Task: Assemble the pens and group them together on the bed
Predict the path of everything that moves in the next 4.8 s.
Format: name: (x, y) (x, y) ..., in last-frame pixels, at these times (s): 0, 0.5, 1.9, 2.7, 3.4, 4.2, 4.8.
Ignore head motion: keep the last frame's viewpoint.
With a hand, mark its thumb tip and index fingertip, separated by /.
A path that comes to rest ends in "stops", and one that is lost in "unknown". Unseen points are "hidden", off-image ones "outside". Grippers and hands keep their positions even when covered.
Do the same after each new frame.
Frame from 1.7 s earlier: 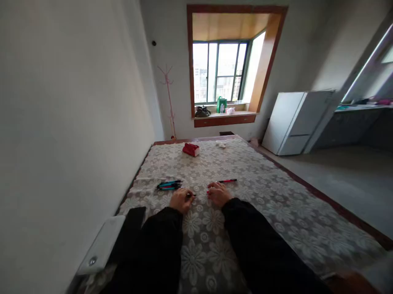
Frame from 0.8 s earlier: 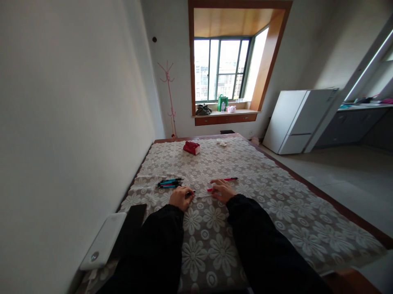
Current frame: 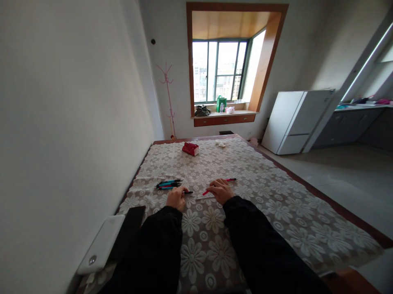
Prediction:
red pen (barrel): (207, 192) (212, 191) (199, 195) (202, 211) (194, 195) stops
left hand: (182, 195)/(188, 192) (181, 196)/(187, 195) (196, 197)/(197, 195) (206, 212)/(205, 210) (195, 198)/(197, 195) (196, 196)/(197, 192) (198, 197)/(200, 194)
right hand: (209, 190)/(206, 191) (217, 189)/(214, 190) (202, 194)/(201, 191) (206, 194)/(203, 192) (207, 192)/(206, 192) (206, 188)/(206, 186) (201, 193)/(202, 192)

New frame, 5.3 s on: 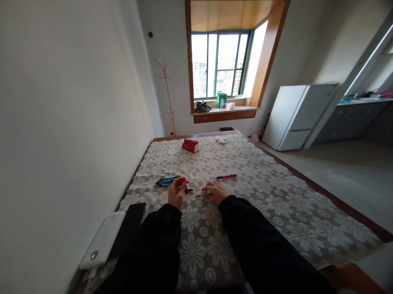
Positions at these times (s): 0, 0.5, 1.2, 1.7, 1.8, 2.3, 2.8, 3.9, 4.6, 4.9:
red pen (barrel): (184, 181) (191, 186) (195, 192) (197, 192) (196, 192) (197, 192) (185, 183) (189, 188) stops
thin ink refill of red pen: hidden (210, 181) (210, 179) (205, 187) (204, 188) (201, 191) hidden hidden hidden hidden
left hand: (186, 183)/(185, 180) (192, 188)/(194, 184) (198, 194)/(200, 190) (198, 195)/(202, 191) (198, 194)/(202, 191) (198, 195)/(202, 193) (186, 185)/(187, 181) (192, 188)/(193, 188) stops
right hand: (205, 194)/(202, 192) (208, 184)/(206, 180) (209, 183)/(209, 181) (202, 190)/(203, 189) (202, 190)/(203, 189) (201, 192)/(203, 192) (199, 200)/(195, 193) (199, 202)/(193, 197) (201, 199)/(198, 201) (206, 185)/(203, 185)

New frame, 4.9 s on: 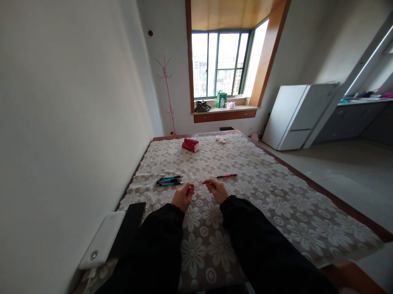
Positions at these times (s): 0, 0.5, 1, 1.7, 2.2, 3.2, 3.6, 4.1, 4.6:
red pen (barrel): (191, 189) (192, 190) (192, 189) (195, 191) (183, 185) (185, 188) (189, 190) (190, 193) (191, 194)
black grip section of red pen: (190, 191) (190, 191) (190, 191) (190, 191) (190, 191) (202, 191) (207, 179) (203, 185) (201, 188)
left hand: (194, 189)/(195, 189) (195, 190)/(196, 190) (195, 191)/(196, 191) (198, 193)/(200, 191) (186, 184)/(188, 184) (189, 186)/(191, 187) (193, 189)/(195, 191) (194, 191)/(196, 191) (196, 193)/(197, 190)
right hand: (206, 184)/(203, 184) (207, 183)/(206, 182) (205, 185)/(203, 185) (202, 190)/(201, 191) (195, 208)/(190, 191) (205, 193)/(199, 190) (208, 181)/(209, 178) (204, 186)/(205, 184) (202, 191)/(201, 188)

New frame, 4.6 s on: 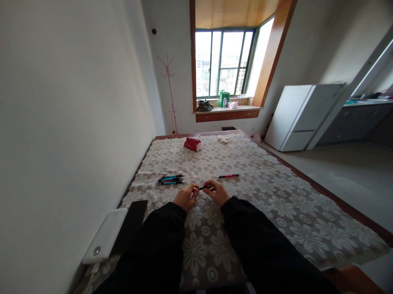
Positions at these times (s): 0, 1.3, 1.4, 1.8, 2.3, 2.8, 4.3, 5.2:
red pen (barrel): (193, 193) (198, 191) (197, 191) (197, 192) (199, 192) (200, 190) (229, 178) (228, 177)
black grip section of red pen: (203, 187) (202, 191) (202, 189) (202, 192) (202, 192) (204, 188) (222, 179) (222, 178)
left hand: (197, 191)/(199, 188) (199, 193)/(200, 191) (198, 192)/(199, 190) (199, 193)/(200, 191) (198, 195)/(200, 195) (198, 192)/(201, 193) (186, 187)/(187, 182) (181, 187)/(184, 181)
right hand: (204, 190)/(203, 187) (203, 190)/(204, 191) (203, 192)/(203, 189) (203, 191)/(206, 195) (203, 190)/(206, 195) (207, 186)/(211, 194) (235, 179)/(233, 177) (235, 177)/(233, 171)

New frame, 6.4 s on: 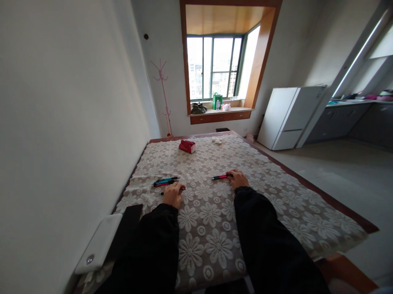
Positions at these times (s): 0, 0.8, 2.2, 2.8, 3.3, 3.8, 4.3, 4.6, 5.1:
blue pen (barrel): (173, 191) (175, 190) (196, 187) (197, 192) (197, 191) (197, 191) (197, 191) (199, 189) (207, 185)
black grip section of blue pen: (163, 194) (165, 194) (189, 186) (190, 194) (190, 192) (190, 192) (189, 192) (191, 191) (186, 190)
left hand: (180, 192)/(185, 189) (182, 190)/(188, 186) (191, 189)/(185, 186) (190, 194)/(191, 195) (191, 192)/(191, 193) (191, 191)/(191, 194) (192, 194)/(191, 192) (188, 189)/(188, 197) (186, 192)/(186, 189)
right hand: (229, 177)/(226, 174) (230, 175)/(227, 175) (201, 190)/(199, 188) (203, 192)/(203, 195) (203, 191)/(204, 194) (202, 192)/(201, 192) (201, 192)/(200, 192) (203, 190)/(201, 190) (211, 189)/(205, 187)

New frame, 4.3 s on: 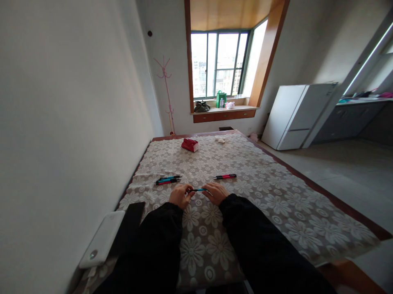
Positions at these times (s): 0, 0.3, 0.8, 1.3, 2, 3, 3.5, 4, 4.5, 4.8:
blue pen (barrel): (199, 190) (202, 188) (209, 185) (207, 188) (210, 190) (207, 190) (207, 190) (207, 189) (212, 186) (208, 192)
right hand: (203, 191)/(203, 191) (205, 189)/(204, 189) (213, 188)/(207, 186) (204, 191)/(202, 190) (206, 192)/(205, 192) (205, 193)/(205, 193) (205, 194)/(203, 193) (206, 191)/(204, 190) (212, 188)/(210, 186) (208, 193)/(206, 193)

